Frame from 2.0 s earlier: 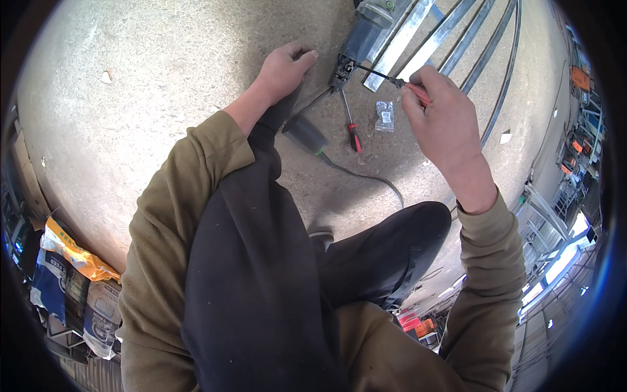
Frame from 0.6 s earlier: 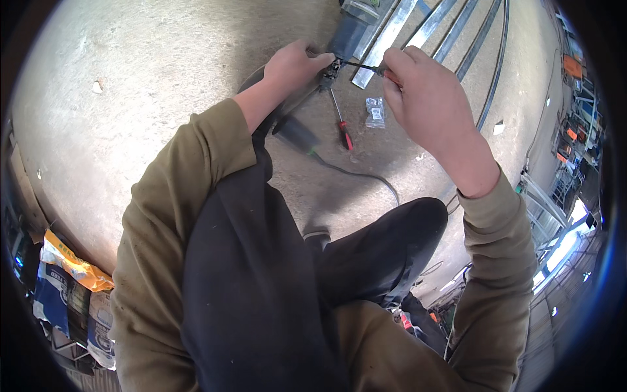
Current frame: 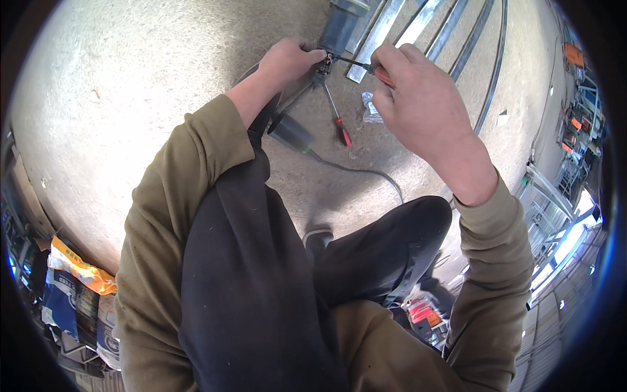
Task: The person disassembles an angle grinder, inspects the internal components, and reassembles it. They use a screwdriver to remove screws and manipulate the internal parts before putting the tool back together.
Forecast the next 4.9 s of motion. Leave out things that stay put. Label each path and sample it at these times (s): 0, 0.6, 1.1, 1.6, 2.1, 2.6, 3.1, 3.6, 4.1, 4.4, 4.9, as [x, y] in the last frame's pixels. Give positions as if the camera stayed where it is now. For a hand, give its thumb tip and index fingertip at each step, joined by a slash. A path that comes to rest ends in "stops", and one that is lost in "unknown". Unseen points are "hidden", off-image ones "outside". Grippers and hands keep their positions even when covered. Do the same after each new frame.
grey angle grinder body: [339, 28] [339, 28] [339, 28] [339, 28] [339, 28] [339, 28] [339, 28] [339, 28] [336, 20] [334, 3] outside
grey vented grinder rear cover: [291, 133] [291, 133] [291, 133] [291, 133] [291, 133] [291, 133] [291, 133] [291, 133] [291, 133] [303, 131] [321, 132]
long screwdriver with orange-red handle: [372, 69] [373, 68] [374, 69] [371, 72] [378, 66] [367, 70] [362, 70] [400, 85] [459, 130] stops
left hand: [326, 56]/[310, 55] [326, 57]/[308, 54] [326, 56]/[308, 55] [302, 39]/[298, 50] [290, 33]/[290, 41] [289, 34]/[291, 43] [290, 37]/[291, 45] [325, 27]/[309, 29] [352, 30]/[331, 23] [348, 5]/[341, 1] outside
right hand: [384, 80]/[385, 66] [388, 82]/[390, 65] [390, 84]/[390, 67] [391, 93]/[382, 74] [374, 68]/[384, 60] [368, 75]/[384, 68] [354, 70]/[377, 71] [420, 98]/[433, 97] [330, 168]/[345, 143] [295, 153]/[316, 129] [301, 149]/[326, 123]

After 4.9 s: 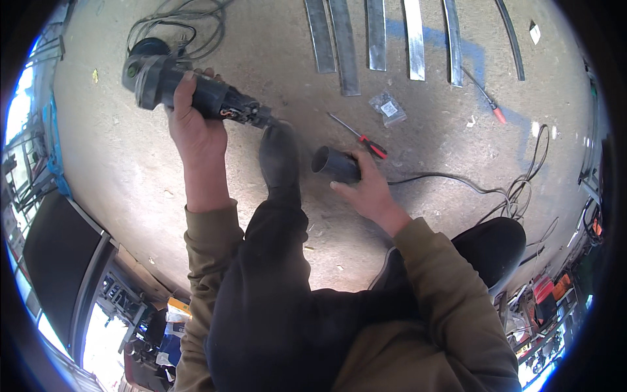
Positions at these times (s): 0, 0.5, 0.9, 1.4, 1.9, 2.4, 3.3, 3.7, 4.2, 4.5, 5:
grey angle grinder body: [188, 90] [173, 105] [172, 84] outside [460, 30] [465, 113] [501, 136] [506, 130] [534, 123] [546, 122] [543, 99]
grey vented grinder rear cover: [338, 165] [312, 157] [312, 144] [430, 137] [558, 227] [576, 269] hidden [565, 256] [564, 250] [566, 244] [563, 236]
left hand: [191, 76]/[187, 69] [166, 91]/[168, 88] [164, 63]/[162, 61] unknown
right hand: [334, 184]/[349, 149] [312, 178]/[325, 145] [314, 168]/[332, 136] [430, 173]/[420, 124] [543, 243]/[543, 228] [579, 289]/[585, 275] unknown

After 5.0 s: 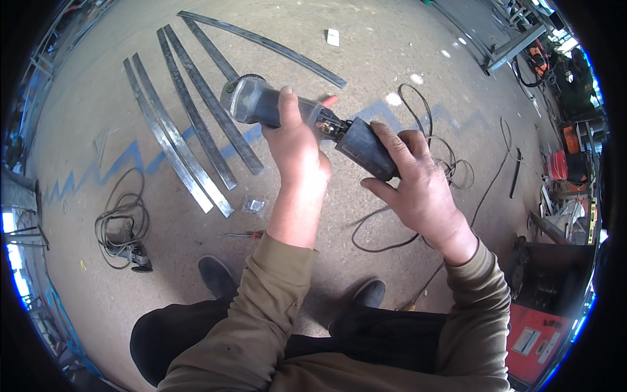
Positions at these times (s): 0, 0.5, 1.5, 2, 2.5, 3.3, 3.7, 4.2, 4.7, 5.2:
grey angle grinder body: [276, 108] [280, 105] [285, 100] [274, 100] [269, 101] [279, 92] [279, 90] [277, 87] [286, 89] [288, 91]
grey vented grinder rear cover: [369, 148] [372, 145] [370, 146] [355, 144] [352, 147] [360, 165] [364, 164] [362, 168] [364, 170] [368, 169]
left hand: [284, 91]/[281, 101] [295, 90]/[280, 99] [294, 81]/[290, 87] [269, 81]/[286, 92] [262, 85]/[288, 92] [265, 77]/[299, 88] [270, 74]/[301, 82] [275, 85]/[307, 80] [290, 92]/[314, 80] [291, 94]/[316, 83]
right hand: [374, 186]/[378, 127] [379, 175]/[389, 131] [374, 177]/[384, 131] [378, 183]/[385, 129] [386, 162]/[378, 144] [393, 160]/[362, 181] [395, 174]/[362, 174] [390, 173]/[363, 179] [389, 177]/[365, 164] [391, 172]/[366, 165]

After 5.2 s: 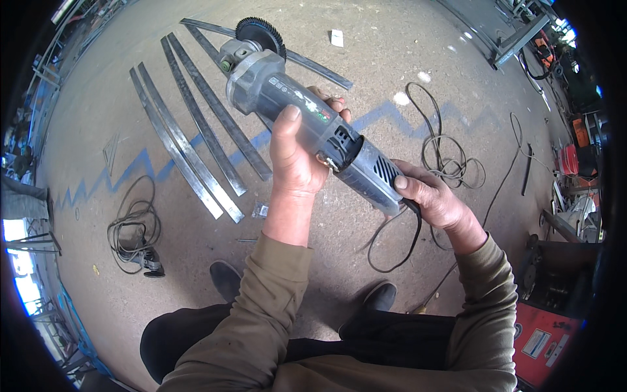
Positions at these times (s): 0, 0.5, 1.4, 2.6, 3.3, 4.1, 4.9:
grey angle grinder body: [287, 101] [291, 99] [303, 105] [306, 109] [311, 112] [306, 108] [311, 105]
grey vented grinder rear cover: [372, 175] [376, 181] [378, 163] [375, 173] [376, 177] [374, 171] [386, 177]
left hand: [288, 105]/[315, 90] [304, 101]/[325, 94] [334, 106]/[335, 104] [341, 109]/[314, 98] [348, 116]/[319, 108] [335, 111]/[314, 104] [354, 112]/[320, 98]
right hand: [395, 179]/[372, 171] [399, 182]/[373, 171] [364, 173]/[374, 143] [360, 198]/[379, 146] [358, 175]/[367, 152] [366, 196]/[374, 158] [379, 193]/[374, 165]

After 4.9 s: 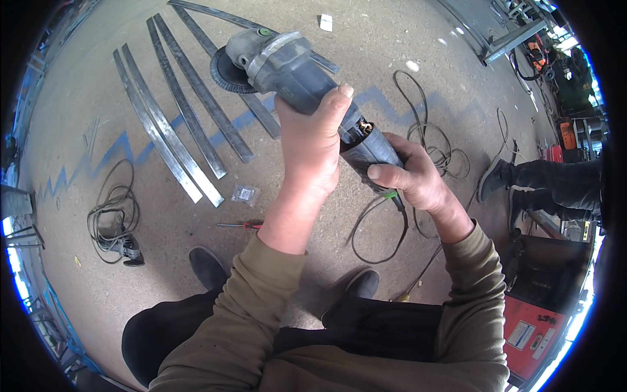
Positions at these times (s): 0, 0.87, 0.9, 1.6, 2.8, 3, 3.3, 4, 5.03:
grey angle grinder body: [299, 80] [267, 74] [266, 72] [265, 75] [255, 72] [255, 72] [256, 72] [252, 73] [256, 70]
grey vented grinder rear cover: [373, 159] [360, 163] [360, 163] [353, 170] [352, 170] [352, 169] [351, 170] [349, 173] [351, 164]
left hand: [343, 89]/[308, 75] [286, 71]/[297, 72] [284, 71]/[297, 72] [271, 78]/[294, 71] [274, 85]/[287, 65] [274, 85]/[288, 65] [273, 86]/[288, 65] [262, 88]/[280, 65] [278, 80]/[289, 68]
right hand: [367, 174]/[361, 147] [357, 194]/[357, 152] [356, 194]/[357, 152] [348, 204]/[350, 155] [346, 205]/[349, 154] [347, 204]/[349, 154] [346, 204]/[349, 153] [344, 207]/[347, 156] [344, 198]/[351, 148]

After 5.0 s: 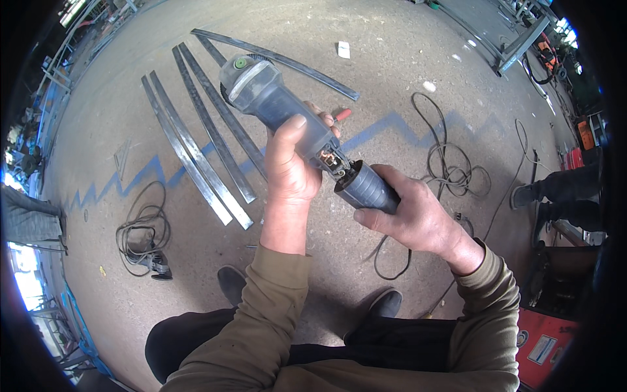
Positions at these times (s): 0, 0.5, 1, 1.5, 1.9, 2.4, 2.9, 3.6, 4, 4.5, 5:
grey angle grinder body: [279, 108] [278, 105] [281, 108] [285, 107] [286, 104] [275, 102] [281, 111] [274, 118] [271, 119] [272, 118] [275, 112]
grey vented grinder rear cover: [367, 189] [370, 186] [368, 177] [374, 173] [374, 170] [382, 168] [381, 169] [368, 165] [365, 166] [371, 169] [365, 179]
left hand: [299, 118]/[308, 105] [301, 112]/[307, 104] [315, 110]/[297, 101] [327, 109]/[298, 99] [328, 103]/[304, 97] [297, 88]/[295, 89] [290, 91]/[292, 96] [272, 98]/[281, 107] [271, 99]/[282, 107] [273, 99]/[283, 106] [273, 98]/[289, 100]
right hand: [361, 220]/[368, 175] [367, 221]/[373, 166] [363, 208]/[378, 167] [366, 202]/[381, 157] [367, 200]/[379, 158] [404, 154]/[381, 164] [408, 144]/[377, 162] [405, 165]/[375, 151] [406, 173]/[375, 153] [388, 189]/[376, 161] [394, 165]/[367, 186]

